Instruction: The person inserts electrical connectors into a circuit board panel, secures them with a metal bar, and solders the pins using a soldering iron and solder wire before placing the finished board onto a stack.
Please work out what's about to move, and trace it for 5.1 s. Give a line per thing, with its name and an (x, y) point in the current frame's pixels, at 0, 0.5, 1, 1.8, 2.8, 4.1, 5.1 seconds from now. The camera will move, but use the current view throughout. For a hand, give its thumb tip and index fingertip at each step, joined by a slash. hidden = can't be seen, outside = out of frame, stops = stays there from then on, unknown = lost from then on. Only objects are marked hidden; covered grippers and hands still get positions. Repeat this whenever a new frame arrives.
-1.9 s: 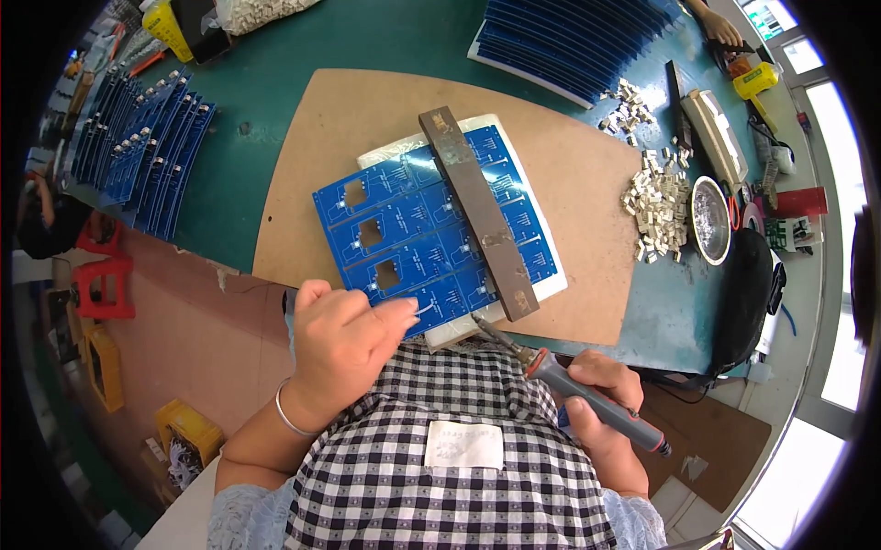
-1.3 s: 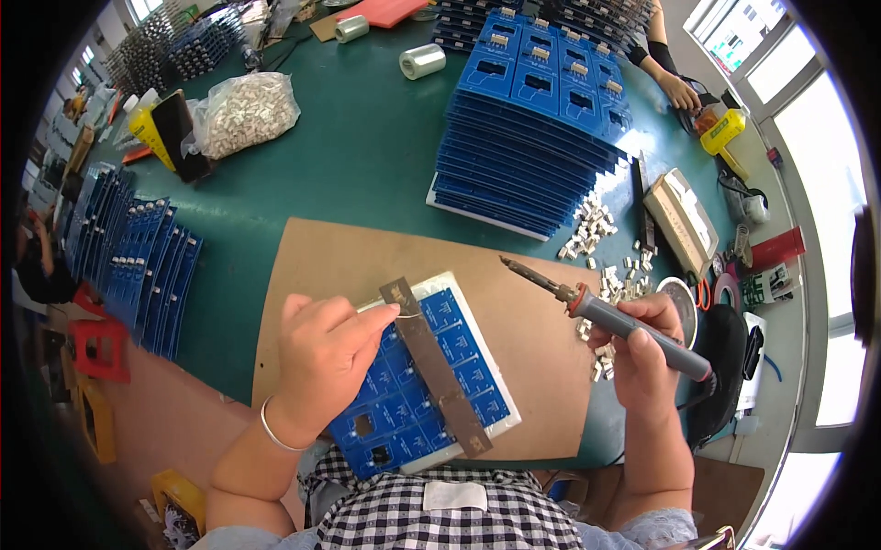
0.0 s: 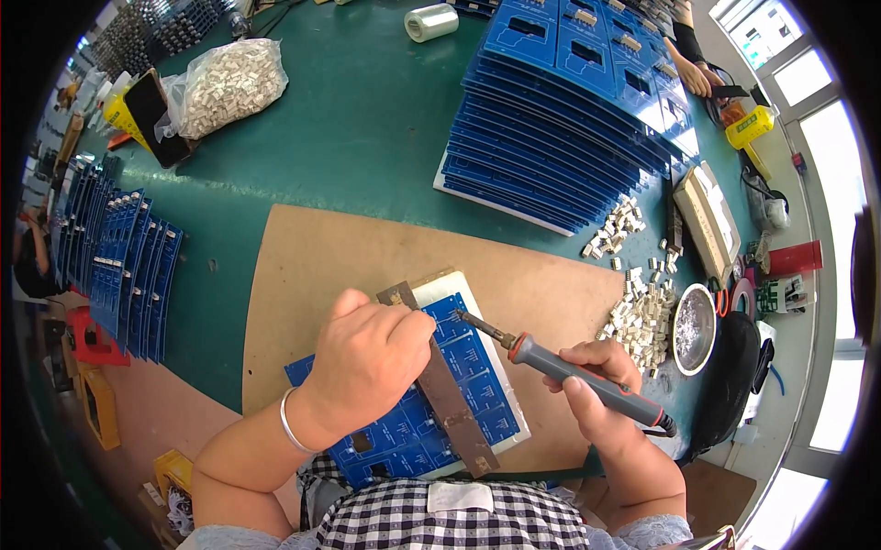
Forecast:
grey and red soldering iron: (559, 371) (560, 376) (576, 385) (555, 389) (577, 407) (569, 425) (578, 417)
thin solder wire: (443, 320) (451, 321) (445, 330) (447, 341) (457, 355) (474, 369) (449, 363)
left hand: (417, 333)/(419, 331) (425, 334)/(428, 332) (419, 340)/(421, 344) (417, 344)/(420, 352) (434, 356)/(432, 363) (446, 373)/(449, 370) (420, 369)/(424, 367)
right hand: (560, 383)/(564, 358) (561, 387)/(566, 366) (578, 397)/(581, 374) (555, 400)/(560, 379) (576, 418)/(581, 395) (563, 440)/(572, 416) (573, 435)/(580, 412)

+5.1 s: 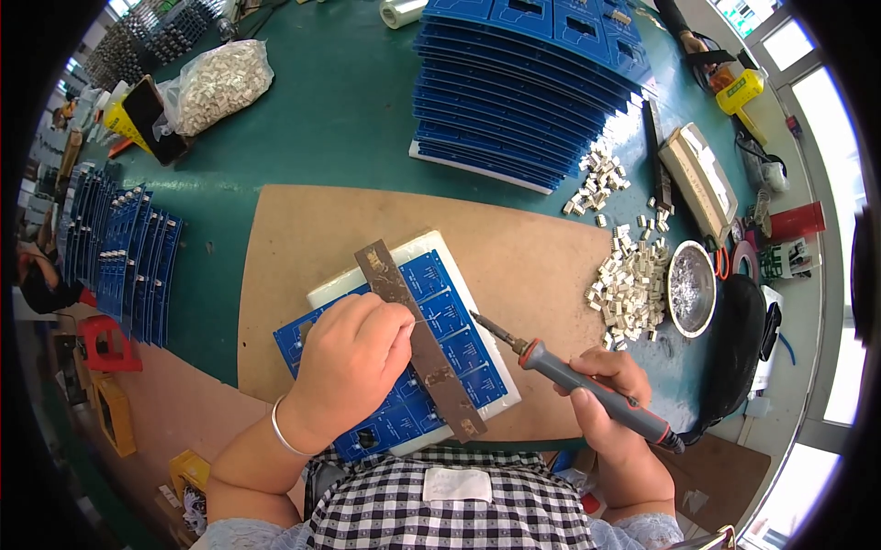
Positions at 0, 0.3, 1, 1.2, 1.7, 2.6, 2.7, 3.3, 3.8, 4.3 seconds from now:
grey and red soldering iron: (569, 378) (554, 370) (561, 390) (553, 391) (552, 393) (568, 414) (567, 414) (563, 405) (570, 424) (561, 421)
thin solder wire: (428, 320) (440, 316) (441, 337) (442, 335) (447, 336) (468, 356) (468, 357) (466, 346) (468, 370) (469, 364)
left hand: (401, 328)/(402, 324) (413, 324)/(418, 319) (409, 341)/(409, 342) (410, 343)/(412, 343) (422, 347)/(425, 343) (441, 372)/(444, 372) (441, 369)/(444, 369) (441, 358)/(445, 355) (443, 375)/(443, 375) (454, 366)/(444, 375)
right hand: (564, 397)/(570, 372) (547, 385)/(554, 359) (557, 407)/(567, 381) (548, 408)/(559, 381) (546, 410)/(557, 383) (569, 427)/(575, 403) (562, 428)/(571, 404) (560, 419)/(569, 395) (567, 437)/(576, 415) (555, 433)/(565, 410)

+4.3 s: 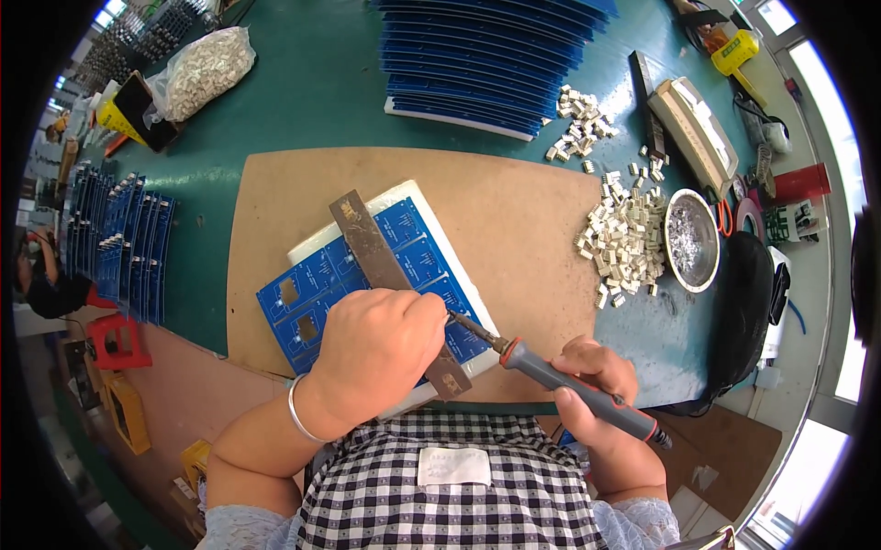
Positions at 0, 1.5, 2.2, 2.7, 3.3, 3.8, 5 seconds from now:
grey and red soldering iron: (553, 378) (572, 394) (576, 402) (580, 413) (570, 408) (571, 413) (706, 309)
thin solder wire: (450, 316) (468, 337) (463, 342) (462, 359) (466, 355) (464, 359) hidden
left hand: (436, 319)/(424, 328) (442, 351)/(439, 359) (430, 349)/(436, 350) (434, 371)/(434, 376) (439, 363)/(443, 367) (443, 360)/(440, 363) (280, 365)/(307, 377)
right hand: (547, 392)/(557, 366) (565, 406)/(571, 382) (570, 411)/(578, 388) (572, 424)/(581, 401) (564, 420)/(572, 397) (563, 424)/(572, 400) (583, 308)/(578, 275)

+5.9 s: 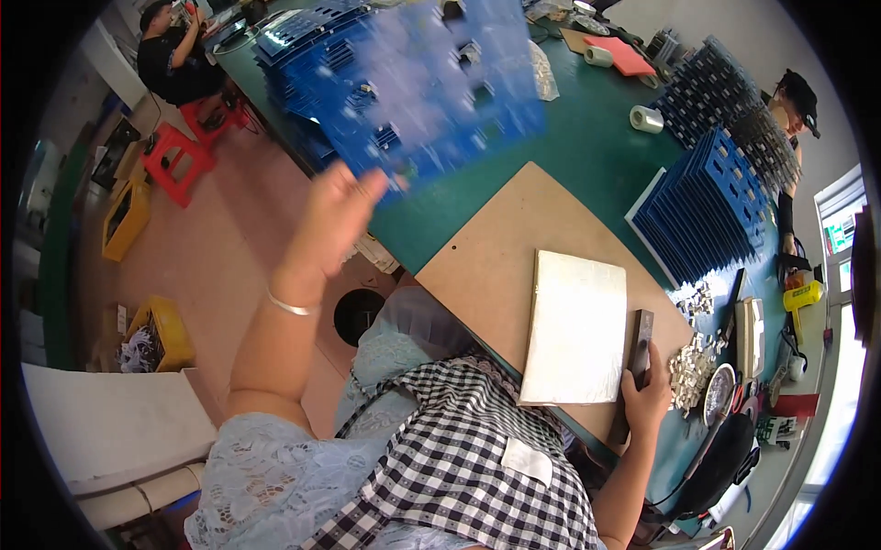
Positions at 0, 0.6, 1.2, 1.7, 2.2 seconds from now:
blue circuit board panel: (427, 89) (367, 90) stops
flat brown metal bar: (636, 374) (633, 368) (628, 367) (615, 367) (615, 367)
left hand: (382, 173)/(394, 165) (294, 109)/(310, 89) (276, 106)/(310, 103) (270, 106)/(333, 97) (312, 115)/(386, 109)
right hand: (628, 376)/(651, 342) (626, 374)/(648, 342) (631, 359)/(645, 337) (702, 492)/(704, 486) (726, 474)/(734, 467)

